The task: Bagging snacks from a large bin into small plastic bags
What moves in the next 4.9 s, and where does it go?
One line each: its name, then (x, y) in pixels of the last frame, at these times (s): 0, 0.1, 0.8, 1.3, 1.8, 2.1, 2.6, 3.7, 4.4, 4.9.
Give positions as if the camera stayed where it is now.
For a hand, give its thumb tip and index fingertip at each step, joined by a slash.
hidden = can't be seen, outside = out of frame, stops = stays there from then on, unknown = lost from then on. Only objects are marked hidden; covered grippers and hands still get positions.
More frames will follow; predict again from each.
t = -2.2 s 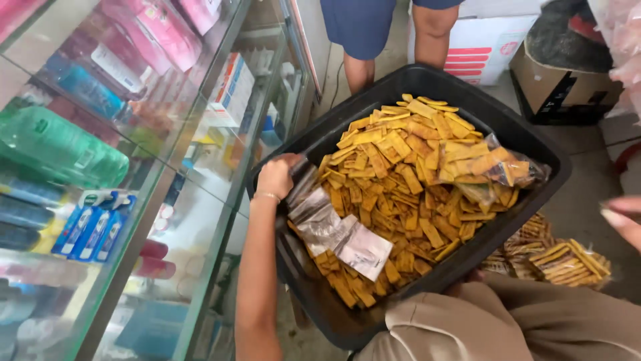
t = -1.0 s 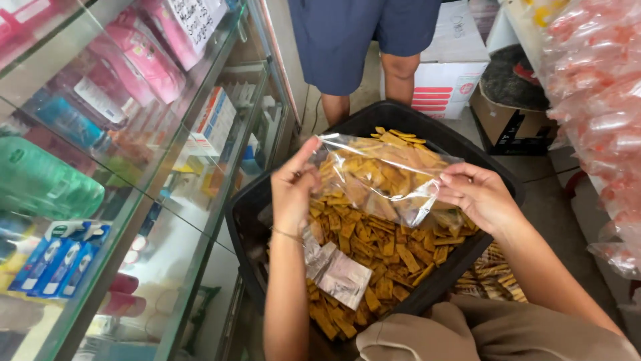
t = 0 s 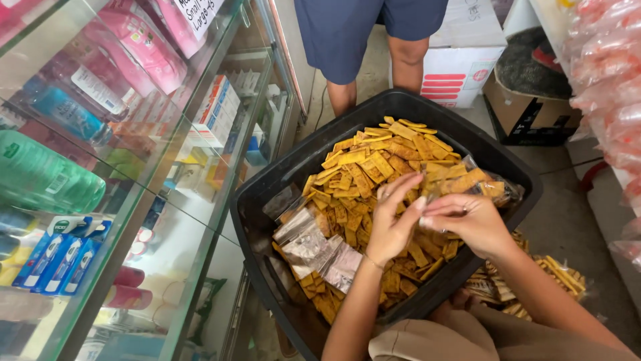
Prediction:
small clear plastic bag: (426, 216) (429, 215) (410, 257) (446, 230) (453, 217) (453, 219) (449, 221) (454, 233) (450, 207) (441, 200)
left hand: (424, 204)/(425, 181) (432, 205)/(434, 192) (495, 249)/(492, 247) (431, 184)/(425, 205) (422, 178)/(424, 190) (449, 198)/(433, 170) (444, 194)/(445, 195) (457, 207)/(443, 207) (433, 203)/(442, 204) (440, 205)/(430, 176)
right hand: (426, 223)/(430, 205) (420, 230)/(425, 213) (464, 191)/(456, 223) (476, 198)/(473, 226) (458, 215)/(461, 208) (456, 220)/(465, 213) (458, 208)/(456, 202) (444, 213)/(460, 216) (463, 211)/(453, 209) (436, 216)/(450, 242)

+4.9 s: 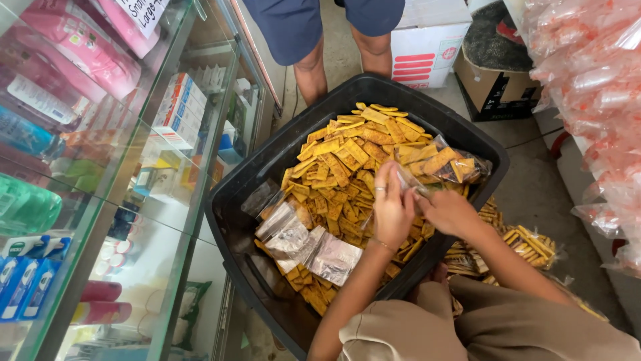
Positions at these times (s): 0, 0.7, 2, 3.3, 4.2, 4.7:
small clear plastic bag: (411, 185) (415, 189) (418, 199) (428, 205) stops
left hand: (409, 189)/(396, 162) (413, 201)/(406, 183) (402, 198)/(404, 184) (386, 233)/(375, 240) (382, 224)/(372, 224) (382, 214)/(371, 220)
right hand: (408, 201)/(425, 224) (421, 229)/(430, 215) (428, 203)/(440, 210) (433, 212)/(439, 209) stops

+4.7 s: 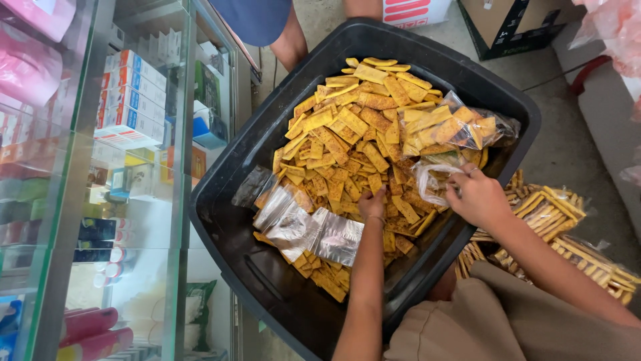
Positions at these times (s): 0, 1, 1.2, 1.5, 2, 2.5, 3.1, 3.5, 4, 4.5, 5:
small clear plastic bag: (437, 180) (441, 172) (448, 165) (443, 165) (402, 169) (451, 178) (455, 191) (457, 184) (459, 182) (459, 195) (461, 195)
small stack of yellow crackers: (379, 193) (399, 164) (437, 189) (435, 187) (402, 162) (462, 180) (467, 187) (470, 182) (477, 189) (477, 197) (478, 197)
left hand: (385, 185)/(374, 191) (398, 181)/(387, 164) (434, 195)/(425, 183) (435, 195)/(427, 192) (399, 175)/(389, 169) (455, 194)/(441, 185) (450, 194)/(433, 183) (459, 199)/(448, 183) (331, 172)/(327, 169) (324, 183)/(312, 197) (320, 198)/(313, 203)
right hand: (444, 188)/(451, 183) (445, 182)/(447, 163) (446, 182)/(454, 159) (438, 193)/(450, 163) (421, 224)/(428, 205) (443, 176)/(444, 166) (468, 187)/(434, 160) (457, 168)/(444, 171) (489, 161)/(472, 162) (489, 168)/(465, 171) (489, 167)/(466, 170)

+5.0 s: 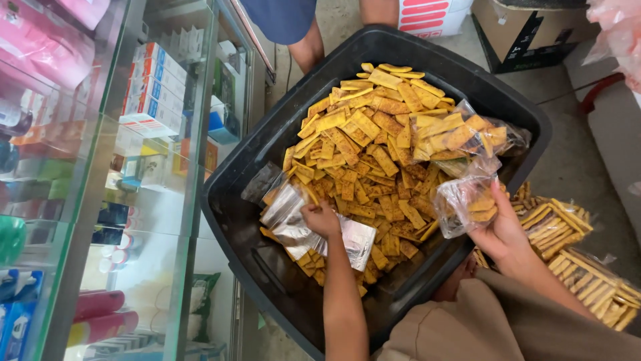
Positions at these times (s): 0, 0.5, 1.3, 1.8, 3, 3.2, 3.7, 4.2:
small clear plastic bag: (466, 204) (466, 205) (463, 203) (464, 203) (508, 198) (505, 200) (497, 209) (485, 215)
small stack of yellow crackers: (482, 206) (482, 207) (479, 205) (481, 205) (516, 209) (513, 210) (508, 216) (500, 220)
small stack of yellow crackers: (309, 193) (342, 194) (356, 195) (384, 194) (455, 223) (455, 219) (494, 200) (493, 203)
single yellow cracker: hidden hidden (344, 192) (354, 235) stops
left hand: (325, 199)/(318, 204) (357, 193)/(348, 194) (364, 199)/(363, 202) (384, 197)/(381, 198) (456, 230)/(447, 227) (460, 229)/(454, 232) (472, 234)/(472, 230) (462, 227)/(455, 226)
right hand: (495, 177)/(471, 178) (494, 178)/(469, 178) (483, 184)/(468, 182) (484, 183)/(471, 183) (542, 190)/(507, 172) (527, 187)/(495, 174) (521, 192)/(485, 180) (486, 208)/(475, 188)

